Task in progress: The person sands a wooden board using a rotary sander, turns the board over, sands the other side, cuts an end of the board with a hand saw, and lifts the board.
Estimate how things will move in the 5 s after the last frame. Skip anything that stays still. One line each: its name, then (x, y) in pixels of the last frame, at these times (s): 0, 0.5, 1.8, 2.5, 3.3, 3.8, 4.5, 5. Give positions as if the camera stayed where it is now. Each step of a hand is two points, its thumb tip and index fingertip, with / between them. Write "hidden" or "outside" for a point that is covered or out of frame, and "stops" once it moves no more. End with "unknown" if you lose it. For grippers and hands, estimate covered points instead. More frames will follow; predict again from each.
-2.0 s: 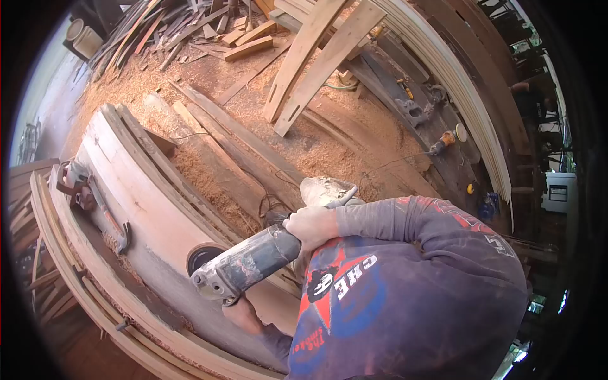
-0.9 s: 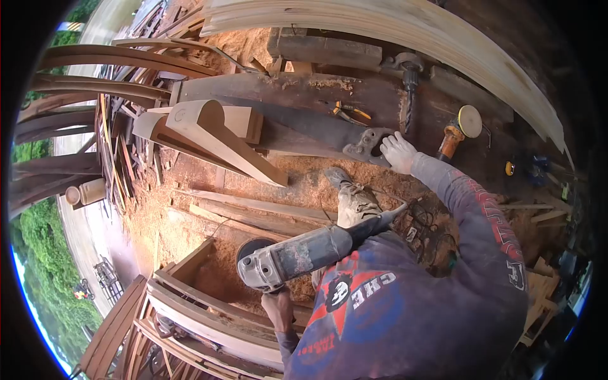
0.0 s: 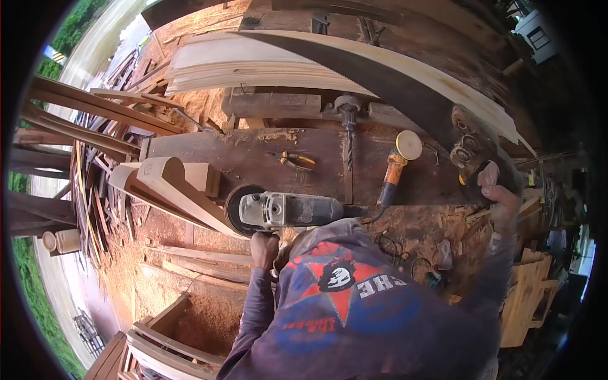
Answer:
large grey rotary sander: (288, 210) (279, 181) (289, 181) stops
hand saw with wooden handle: (418, 104) (453, 83) (310, 141) (303, 124) (303, 139) (295, 139) (235, 105) (25, 215)
left hand: (272, 236)/(270, 237) (257, 198)/(253, 197) (253, 209)/(232, 192) (260, 264)/(238, 253) (276, 287)/(271, 276) (274, 275)/(269, 273) (251, 308)/(253, 308) (173, 364)/(169, 371)
right hand: (488, 191)/(488, 180) (471, 189)/(476, 188) (381, 195)/(375, 171) (355, 160)/(359, 159) (356, 193)/(368, 182) (349, 160)/(352, 160) (342, 106)/(348, 113) (74, 277)/(85, 273)

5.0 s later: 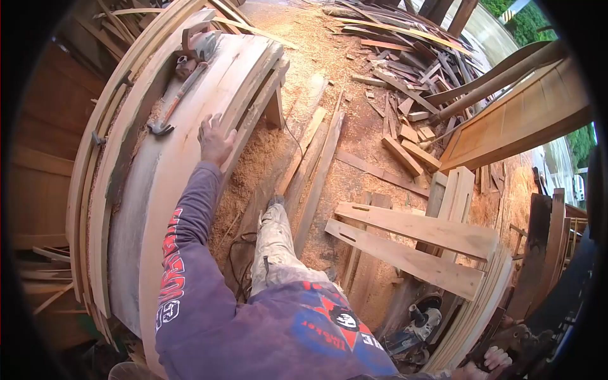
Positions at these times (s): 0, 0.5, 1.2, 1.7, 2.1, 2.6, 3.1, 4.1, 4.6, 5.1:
hand saw with wooden handle: (559, 306) (380, 34) (282, 27) (265, 34) (260, 37) (255, 29) (260, 35) (241, 14) (233, 12) outside
pale curved wooden board: (182, 161) (182, 161) (218, 145) (216, 153) (218, 148) (208, 119) (204, 127) (205, 94) (228, 88) (245, 82)
left hand: (234, 133)/(222, 116) (172, 155)/(172, 165) (192, 180)/(205, 198) (189, 184)/(197, 187) (204, 167)/(221, 181) (239, 65)/(252, 74) (206, 81)/(215, 89) (187, 59)/(175, 79) (213, 43)/(207, 66) (234, 42)/(224, 72)
right hand: (504, 364)/(498, 365) (417, 25)/(413, 27) (274, 30)/(283, 31) (259, 33)/(262, 38) (256, 36)/(257, 37) (255, 28)/(261, 28) (256, 33)/(258, 32) (240, 8)/(242, 11) outside/(245, 0) outside

